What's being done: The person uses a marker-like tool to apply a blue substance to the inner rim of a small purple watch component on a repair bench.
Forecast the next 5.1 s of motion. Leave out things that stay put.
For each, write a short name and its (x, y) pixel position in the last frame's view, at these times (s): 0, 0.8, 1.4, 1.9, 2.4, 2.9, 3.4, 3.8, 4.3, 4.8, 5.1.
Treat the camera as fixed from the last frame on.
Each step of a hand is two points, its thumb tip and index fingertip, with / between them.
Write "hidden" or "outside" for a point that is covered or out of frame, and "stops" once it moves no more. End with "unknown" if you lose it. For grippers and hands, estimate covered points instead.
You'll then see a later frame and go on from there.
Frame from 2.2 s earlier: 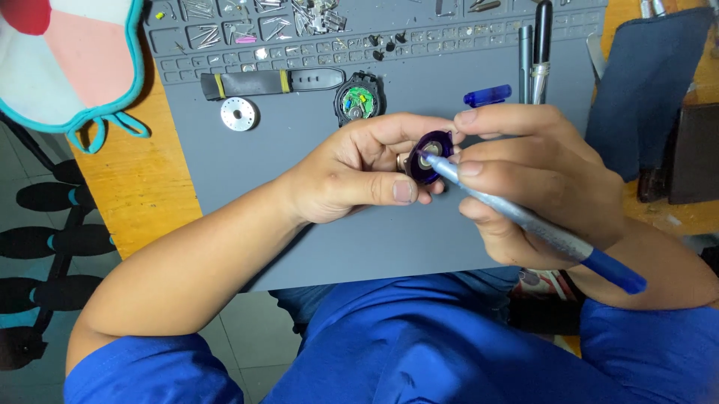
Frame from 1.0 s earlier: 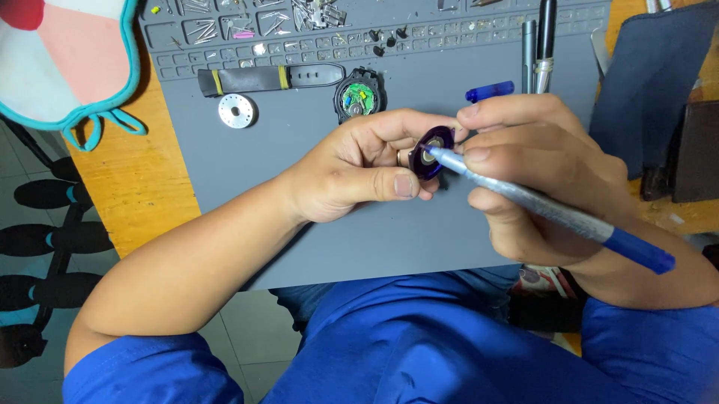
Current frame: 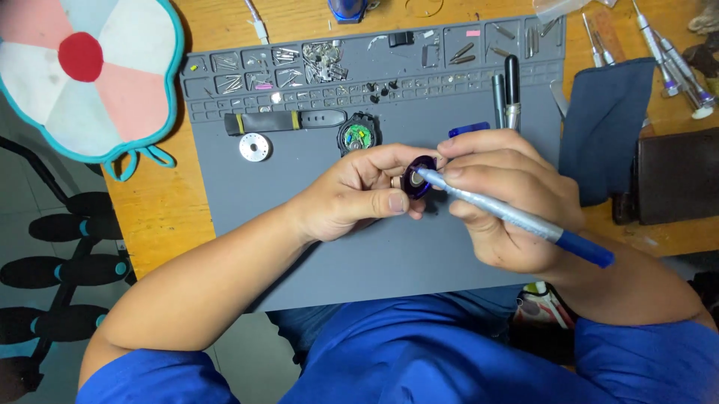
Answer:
purple watch case back: (418, 177) (420, 177) (421, 179) (421, 178) (420, 176) (418, 173) (415, 180) (406, 184) (400, 206) (399, 213) (399, 213)
silver and blue marker pen: (513, 217) (516, 231) (522, 230) (518, 228) (522, 224) (538, 220) (521, 232) (553, 212) (540, 236) (536, 245) (535, 244)
left hand: (405, 202)/(439, 160) (406, 205)/(442, 161) (404, 207)/(441, 163) (404, 206)/(441, 163) (401, 203)/(440, 164) (397, 201)/(442, 164) (391, 203)/(443, 167) (377, 179)/(438, 190) (371, 204)/(428, 213) (373, 215)/(424, 221) (373, 215)/(425, 221)
right hand: (459, 206)/(453, 175) (461, 219)/(456, 186) (468, 207)/(457, 182) (463, 213)/(458, 180) (469, 202)/(459, 178) (482, 200)/(480, 172) (468, 214)/(455, 196) (494, 226)/(493, 177) (474, 227)/(470, 199) (471, 242)/(467, 206) (468, 240)/(468, 209)

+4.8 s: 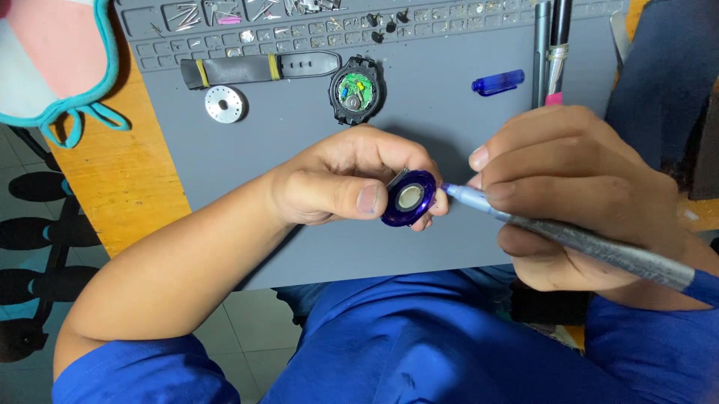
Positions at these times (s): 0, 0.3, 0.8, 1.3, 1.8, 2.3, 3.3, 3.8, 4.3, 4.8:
purple watch case back: (409, 198) (409, 197) (409, 198) (409, 199) (408, 198) (408, 198) (429, 182) (434, 174) (434, 178) (434, 181)
silver and blue marker pen: (589, 245) (588, 244) (576, 249) (573, 253) (563, 257) (561, 261) (602, 232) (552, 246) (560, 245) (558, 248)
left hand: (376, 202)/(439, 205) (376, 203)/(439, 205) (376, 195)/(438, 210) (383, 194)/(437, 212) (382, 192)/(431, 210) (382, 193)/(434, 209) (405, 216)/(459, 168) (410, 216)/(461, 158) (410, 219)/(462, 163) (411, 220)/(464, 164)
right hand: (499, 235)/(498, 190) (495, 233)/(500, 194) (491, 236)/(488, 188) (484, 230)/(488, 193) (484, 238)/(480, 196) (477, 233)/(474, 197) (521, 217)/(517, 175) (479, 227)/(472, 186) (476, 229)/(474, 188) (482, 234)/(478, 196)

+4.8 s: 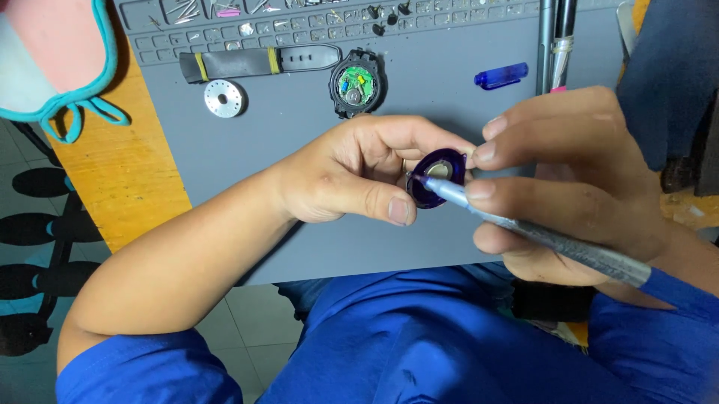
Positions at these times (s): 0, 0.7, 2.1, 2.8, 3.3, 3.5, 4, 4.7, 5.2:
right hand: (486, 231)/(482, 193) (488, 244)/(481, 197) (485, 238)/(487, 188) (480, 227)/(485, 188) (491, 229)/(493, 177) (489, 235)/(493, 185) (483, 235)/(485, 189) stops

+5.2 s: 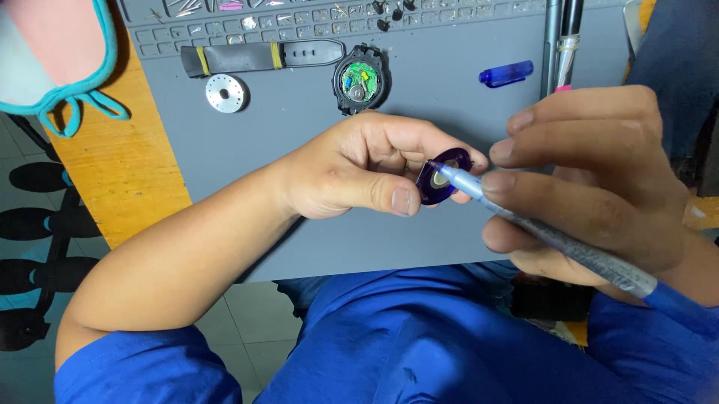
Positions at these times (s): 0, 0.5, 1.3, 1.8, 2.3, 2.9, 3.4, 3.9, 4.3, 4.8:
purple watch case back: (444, 176) (445, 177) (444, 176) (445, 173) (444, 168) (446, 168) (444, 166) (443, 167) (438, 166) (430, 160)
silver and blue marker pen: (571, 247) (569, 248) (572, 248) (570, 249) (584, 245) (570, 247) (568, 247) (565, 246) (555, 247) (518, 172)
left hand: (418, 206)/(477, 160) (417, 207)/(476, 162) (418, 207)/(473, 162) (418, 203)/(475, 161) (421, 201)/(473, 154) (423, 202)/(472, 153) (422, 193)/(481, 136) (416, 188)/(476, 141) (406, 173)/(469, 152) (399, 144)/(445, 169)
right hand: (489, 235)/(494, 183) (490, 232)/(492, 186) (491, 236)/(494, 181) (489, 238)/(491, 182) (502, 236)/(501, 175) (491, 233)/(492, 181) (491, 230)/(493, 184) (486, 232)/(489, 182) (478, 233)/(486, 188) (418, 208)/(469, 163)

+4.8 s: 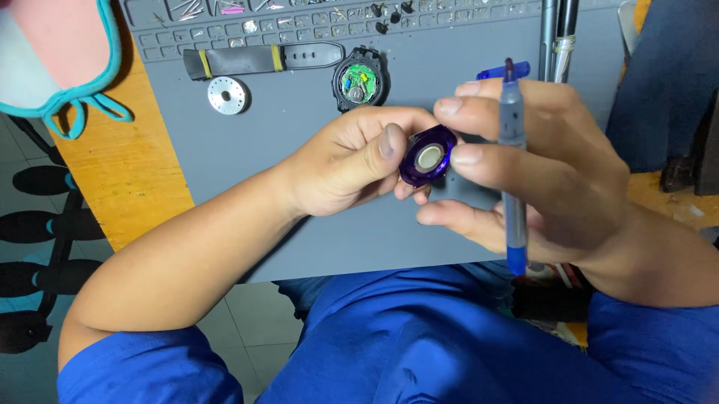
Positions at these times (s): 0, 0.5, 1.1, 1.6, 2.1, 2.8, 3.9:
purple watch case back: (428, 157) (439, 173) (436, 161) (437, 159) (436, 158) (437, 161) (439, 166)
silver and blue marker pen: (513, 168) (525, 169) (616, 202) (593, 219) (600, 218) (588, 220) (590, 220)
left hand: (397, 141)/(442, 167) (407, 178)/(460, 179) (405, 157)/(476, 155) (406, 163)/(470, 149) (404, 163)/(469, 150) (410, 167)/(464, 161) (413, 177)/(468, 156)
right hand: (416, 205)/(466, 159) (419, 206)/(476, 163) (542, 201)/(550, 141) (506, 198)/(523, 158) (509, 191)/(522, 157) (501, 198)/(515, 162) (502, 193)/(518, 159)

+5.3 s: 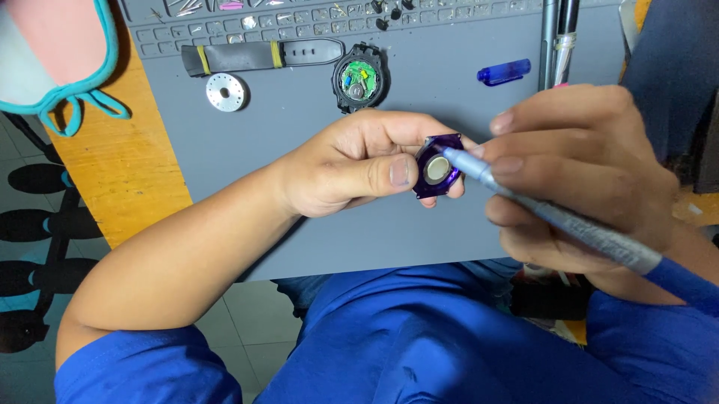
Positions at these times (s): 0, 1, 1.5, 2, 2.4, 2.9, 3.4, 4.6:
left hand: (413, 172)/(474, 154) (415, 174)/(466, 165) (413, 176)/(461, 170) stops
right hand: (500, 202)/(506, 168) (486, 211)/(495, 175) (489, 205)/(496, 171) (498, 207)/(510, 169) (491, 207)/(500, 175) (494, 200)/(502, 167) (490, 199)/(501, 169) (491, 207)/(500, 170)

